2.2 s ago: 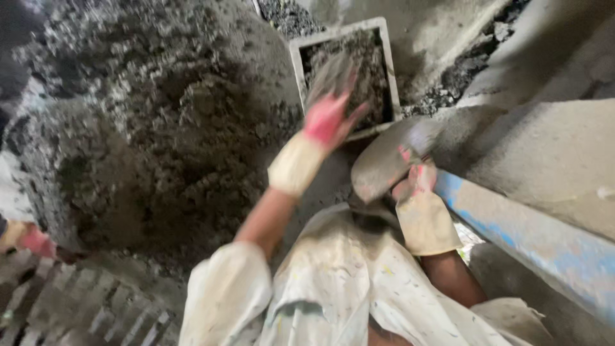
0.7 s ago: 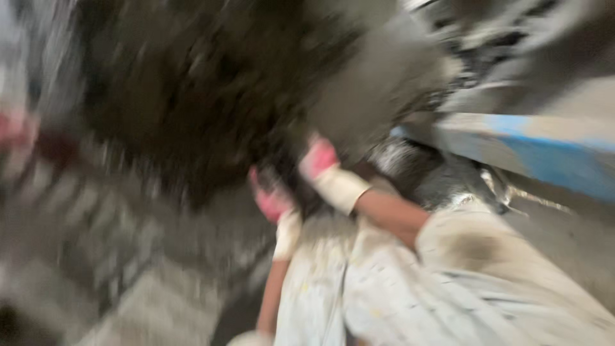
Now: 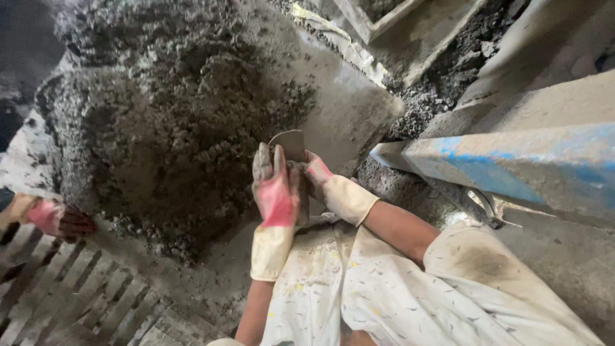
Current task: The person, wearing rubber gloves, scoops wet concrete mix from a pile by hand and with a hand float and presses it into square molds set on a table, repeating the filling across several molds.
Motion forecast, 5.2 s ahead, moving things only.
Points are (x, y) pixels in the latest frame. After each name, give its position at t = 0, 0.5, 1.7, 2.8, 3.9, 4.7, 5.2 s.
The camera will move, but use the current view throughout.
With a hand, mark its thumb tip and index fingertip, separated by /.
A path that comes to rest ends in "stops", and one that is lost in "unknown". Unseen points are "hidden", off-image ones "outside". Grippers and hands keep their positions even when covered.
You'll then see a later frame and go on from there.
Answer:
metal hand float: (291, 159) (292, 136) (481, 45) (252, 43) (204, 200) (384, 156) (343, 139)
square mold: (380, 12) (380, 12) outside hidden hidden hidden outside
square mold: hidden hidden hidden hidden hidden (343, 87) (296, 94)
left hand: (292, 170)/(278, 147) (238, 181)/(233, 167) outside (280, 253)/(276, 253) outside (345, 153)/(334, 151) (324, 154)/(321, 153)
right hand: (292, 157)/(284, 148) (308, 114)/(298, 106) (482, 49)/(501, 41) (266, 100)/(253, 87) (228, 184)/(223, 162) (381, 140)/(394, 137) (349, 128)/(369, 130)

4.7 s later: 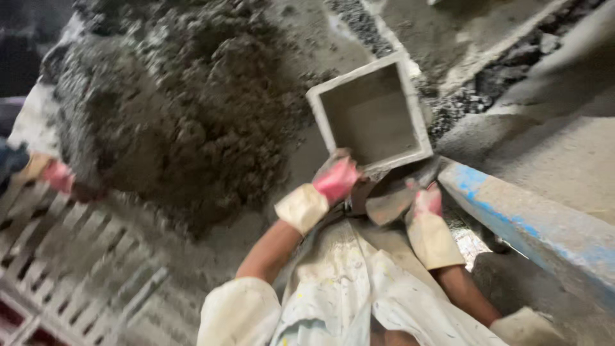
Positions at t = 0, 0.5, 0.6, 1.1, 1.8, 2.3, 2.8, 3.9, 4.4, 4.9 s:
metal hand float: (402, 192) (361, 162) (372, 152) (417, 169) (273, 115) (273, 139) (248, 175) (324, 102) (221, 158) (232, 163)
square mold: (370, 115) (315, 113) (319, 106) (361, 86) (338, 66) stops
left hand: (360, 183)/(349, 176) (337, 177)/(334, 174) (349, 160)/(338, 164) (348, 140)/(342, 131) (222, 210)/(199, 215) (224, 216)/(207, 214) (203, 232)/(199, 210) (169, 261)/(156, 244) (169, 221)/(155, 216) (168, 211)/(164, 200)
right hand: (402, 176)/(417, 171) (369, 154)/(391, 155) (378, 148)/(398, 150) (419, 165)/(439, 157) (258, 100)/(249, 85) (266, 144)/(261, 126) (244, 175)/(234, 177) (338, 94)/(351, 71) (223, 167)/(217, 149) (226, 166)/(220, 152)

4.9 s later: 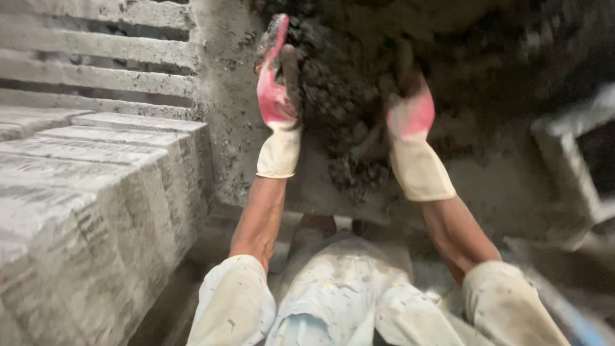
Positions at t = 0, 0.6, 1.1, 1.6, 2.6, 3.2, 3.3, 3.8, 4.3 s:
metal hand float: (396, 86) (430, 127) outside outside (574, 260) (533, 260) (541, 246) (423, 208) (474, 206)
left hand: (290, 59)/(282, 31) (391, 151)/(407, 116) outside outside outside outside (613, 134)/outside (316, 172)/(299, 152) (497, 229)/(508, 208)
right hand: (387, 81)/(399, 59) (430, 128)/(428, 113) outside outside (586, 273)/(595, 276) (543, 269)/(555, 274) (554, 259)/(568, 264) (445, 186)/(469, 184) (528, 223)/(542, 206)

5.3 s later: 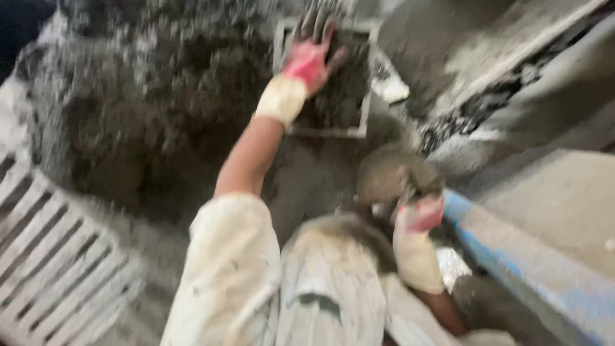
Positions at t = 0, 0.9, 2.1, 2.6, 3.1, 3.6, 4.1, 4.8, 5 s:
metal hand float: (396, 178) (375, 208) hidden (265, 113) outside (328, 204) (306, 174) (149, 74) (137, 94)
square mold: (325, 77) (338, 74) hidden hidden hidden hidden hidden hidden hidden
square mold: hidden hidden hidden hidden hidden (319, 141) (311, 122) stops
left hand: (345, 56)/(331, 20) (305, 92)/(295, 75) outside unknown
right hand: (405, 173)/(417, 169) (386, 210)/(397, 202) unknown

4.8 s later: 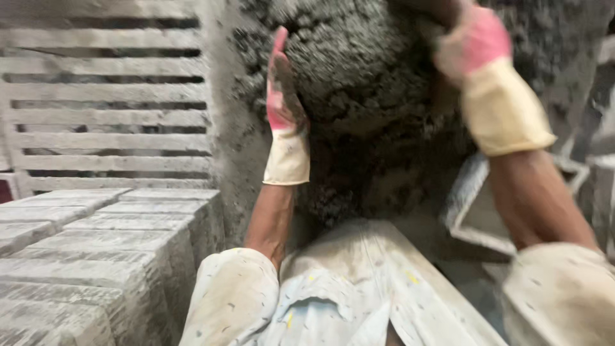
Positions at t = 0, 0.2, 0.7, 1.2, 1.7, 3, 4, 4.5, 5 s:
metal hand float: (437, 29) (403, 31) (383, 93) (588, 229) (485, 199) (533, 200) (484, 297) (476, 303) (477, 292)
left hand: (277, 63)/(279, 32) (284, 81)/(287, 51) (296, 116)/(323, 92) (502, 177)/(517, 158) (283, 187)/(275, 165) (522, 202)/(526, 167) (515, 226)/(519, 214) (519, 165)/(525, 139) (485, 205)/(488, 165)
right hand: (431, 31)/(444, 15) (413, 54)/(421, 27) (384, 120)/(389, 99) (601, 231)/(607, 219) (514, 198)/(544, 199) (531, 211)/(543, 207) (490, 302)/(498, 308) (479, 314)/(493, 320) (474, 295)/(489, 299)

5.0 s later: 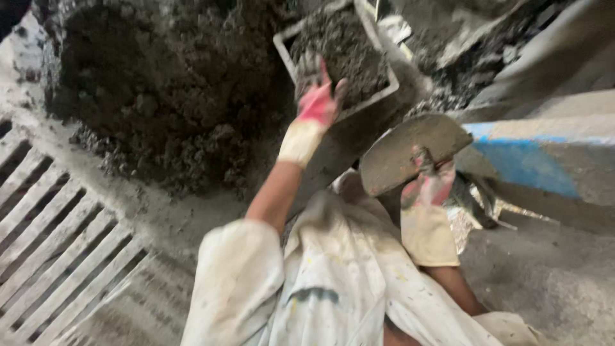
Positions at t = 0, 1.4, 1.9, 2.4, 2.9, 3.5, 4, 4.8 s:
metal hand float: (415, 152) (388, 17) (320, 93) (209, 220) (303, 175) (375, 140) (259, 109) (261, 118)
square mold: hidden hidden hidden hidden (288, 112) (353, 27) (356, 37) (356, 37)
left hand: (342, 85)/(313, 57) (294, 151)/(287, 140) outside unknown
right hand: (415, 156)/(429, 147) outside (314, 109)/(315, 98) (213, 214)/(202, 181) (286, 148)/(266, 120) (379, 143)/(391, 124) (247, 98)/(261, 79) (263, 110)/(250, 111)

